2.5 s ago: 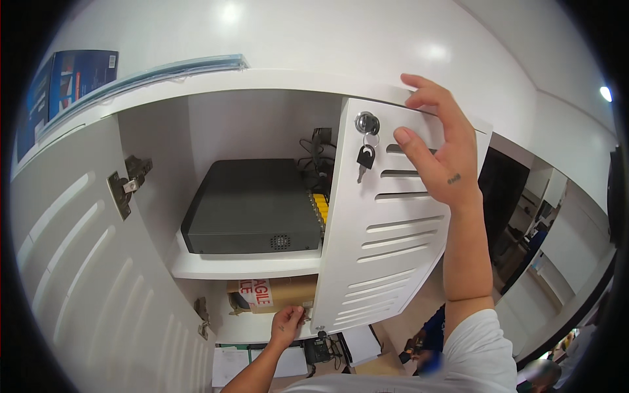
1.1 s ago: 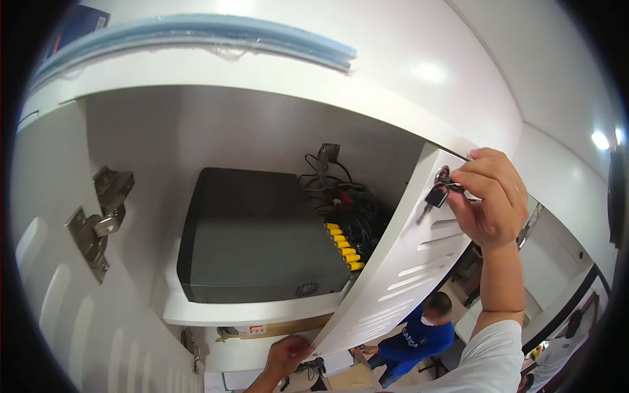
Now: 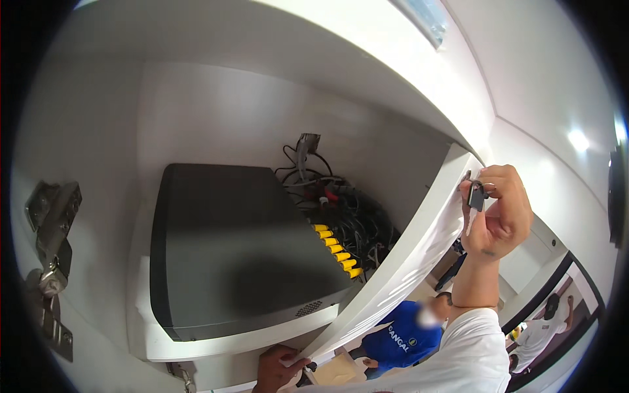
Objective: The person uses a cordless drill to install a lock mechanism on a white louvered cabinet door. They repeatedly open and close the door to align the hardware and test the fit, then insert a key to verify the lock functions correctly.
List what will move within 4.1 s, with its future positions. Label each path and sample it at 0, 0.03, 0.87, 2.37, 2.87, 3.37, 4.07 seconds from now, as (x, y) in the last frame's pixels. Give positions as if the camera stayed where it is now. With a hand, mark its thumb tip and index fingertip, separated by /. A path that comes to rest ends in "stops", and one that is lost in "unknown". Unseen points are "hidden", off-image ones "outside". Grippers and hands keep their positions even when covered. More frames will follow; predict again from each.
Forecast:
white louvered cabinet door with lock: (403, 260) (403, 260) (408, 273) hidden hidden hidden (423, 241)
black-headed keys on a ring: (477, 196) (476, 196) (486, 209) hidden hidden hidden (450, 185)
left hand: (308, 362)/(295, 354) (308, 361)/(295, 354) (311, 367)/(298, 359) (278, 320)/(286, 328) (266, 312)/(283, 323) (272, 338)/(273, 337) (396, 221)/(385, 176)

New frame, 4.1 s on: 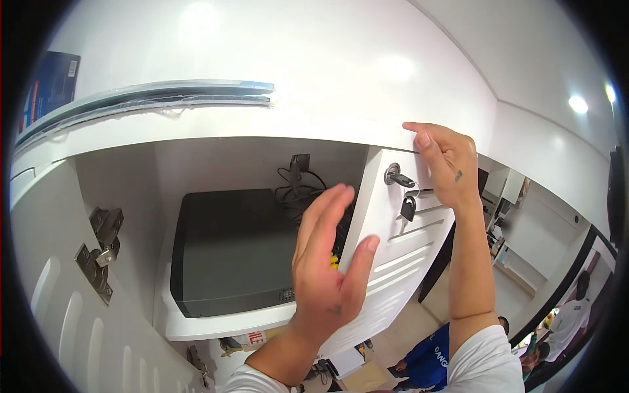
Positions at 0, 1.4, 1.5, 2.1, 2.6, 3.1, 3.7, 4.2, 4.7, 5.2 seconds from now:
white louvered cabinet door with lock: (395, 255) (417, 260) (415, 261) (419, 264) (413, 264) (432, 259) stops
yellow pencil: hidden hidden hidden hidden hidden (395, 251) (304, 168) (320, 161) hidden hidden
left hand: (367, 238)/(349, 197) (373, 201)/(345, 156) (375, 199)/(350, 153) (378, 192)/(354, 146) (371, 192)/(346, 150) (377, 248)/(373, 224) (302, 178)/(295, 169) (316, 165)/(312, 155) (320, 166)/(321, 153) (321, 166)/(328, 154)
right hand: (414, 132)/(413, 133) (434, 148)/(421, 122) (459, 166)/(447, 122) (430, 319)/(431, 314) (534, 380)/(532, 377) (392, 289)/(393, 279) (446, 128)/(441, 130) (439, 134)/(426, 142) (437, 138)/(426, 142) (430, 142)/(426, 141)

